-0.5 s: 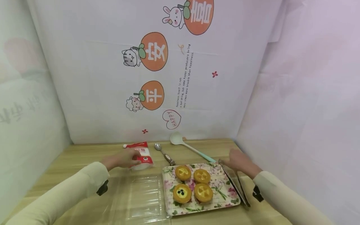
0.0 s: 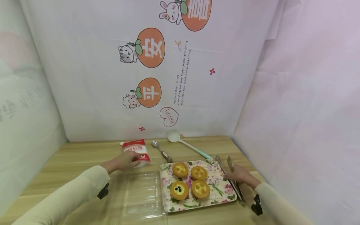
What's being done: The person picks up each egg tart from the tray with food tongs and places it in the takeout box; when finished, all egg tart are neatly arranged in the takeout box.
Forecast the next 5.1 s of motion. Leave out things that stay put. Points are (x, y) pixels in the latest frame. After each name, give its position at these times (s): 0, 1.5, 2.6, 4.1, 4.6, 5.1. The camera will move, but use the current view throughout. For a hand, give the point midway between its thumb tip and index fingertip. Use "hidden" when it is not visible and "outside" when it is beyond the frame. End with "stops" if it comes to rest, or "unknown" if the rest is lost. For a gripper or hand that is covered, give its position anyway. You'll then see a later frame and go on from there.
metal food tongs: (231, 179) (187, 173) (149, 189) (197, 183) (182, 170) (162, 175)
egg tart with yellow fruit pieces: (200, 189) (164, 179) (133, 203) stops
egg tart with blueberries: (179, 190) (179, 190) (179, 190) (178, 189) (163, 180) (152, 193)
right hand: (232, 177) (192, 174) (160, 189) (204, 183) (190, 173) (171, 180)

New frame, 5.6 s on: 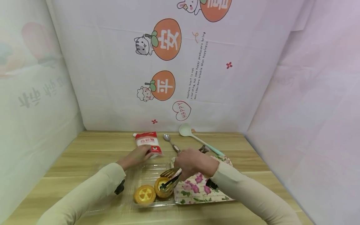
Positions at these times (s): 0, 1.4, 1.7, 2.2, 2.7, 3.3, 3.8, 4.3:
metal food tongs: (179, 173) (178, 171) (198, 158) (239, 170) (228, 165) (168, 167) stops
egg tart with yellow fruit pieces: (209, 169) (209, 169) (209, 169) (209, 169) (208, 166) (148, 176) stops
right hand: (184, 176) (183, 173) (200, 160) (243, 171) (232, 166) (171, 168) stops

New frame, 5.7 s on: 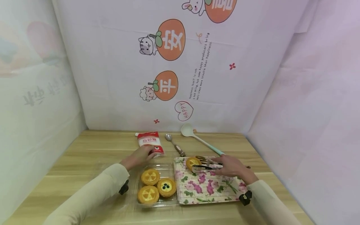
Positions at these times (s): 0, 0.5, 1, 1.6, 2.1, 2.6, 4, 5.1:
metal food tongs: (213, 165) (206, 157) (181, 158) (178, 160) (178, 159) (180, 160) (247, 173) (250, 183)
egg tart with yellow fruit pieces: (193, 164) (185, 154) (168, 168) stops
clear plastic hinged takeout box: (142, 186) (142, 186) (142, 186) (142, 186) (142, 186) (142, 186) (142, 186) (145, 176)
left hand: (159, 155) (159, 155) (159, 155) (159, 155) (159, 155) (160, 155) (102, 161) (118, 142)
right hand: (217, 166) (211, 159) (186, 160) (183, 161) (185, 162) (184, 160) (246, 170) (243, 163)

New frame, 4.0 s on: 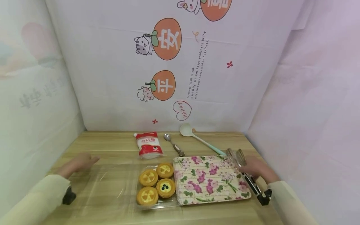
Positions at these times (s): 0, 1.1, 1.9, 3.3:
metal food tongs: (245, 173) (248, 182) stops
clear plastic hinged takeout box: (138, 186) (141, 177) (154, 180) (154, 180)
left hand: (99, 162) (114, 143) (167, 171) (167, 171)
right hand: (245, 169) (241, 162) (177, 156) (184, 207)

